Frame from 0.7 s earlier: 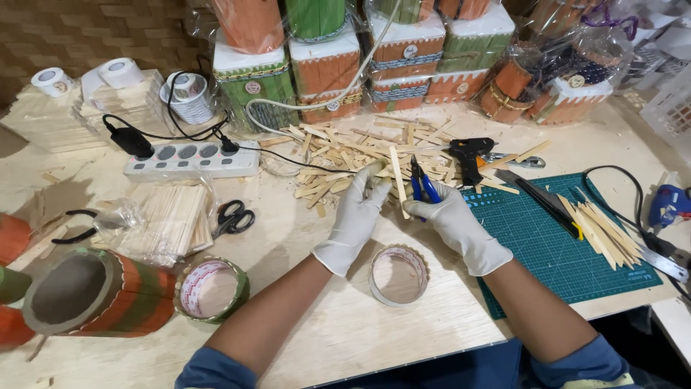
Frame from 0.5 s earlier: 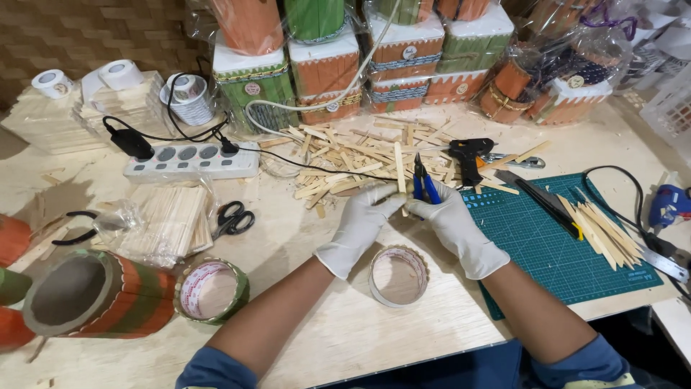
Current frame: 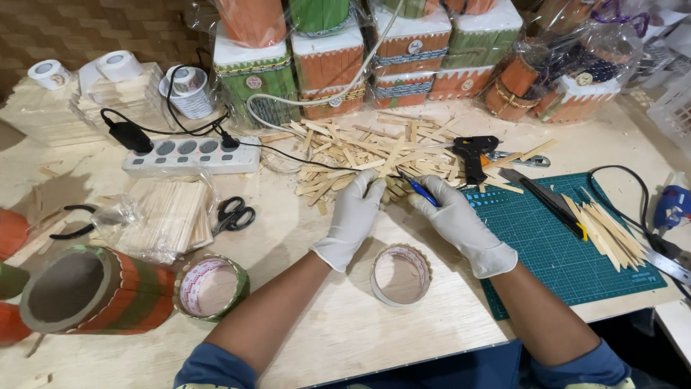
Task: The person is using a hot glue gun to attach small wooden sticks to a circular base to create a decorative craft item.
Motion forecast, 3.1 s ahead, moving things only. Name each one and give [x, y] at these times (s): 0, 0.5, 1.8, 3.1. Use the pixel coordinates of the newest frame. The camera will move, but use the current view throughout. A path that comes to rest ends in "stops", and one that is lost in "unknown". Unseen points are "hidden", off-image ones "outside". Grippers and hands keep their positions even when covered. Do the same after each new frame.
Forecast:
flat wooden craft stick: [390, 161] [393, 166] [393, 168] [398, 173]

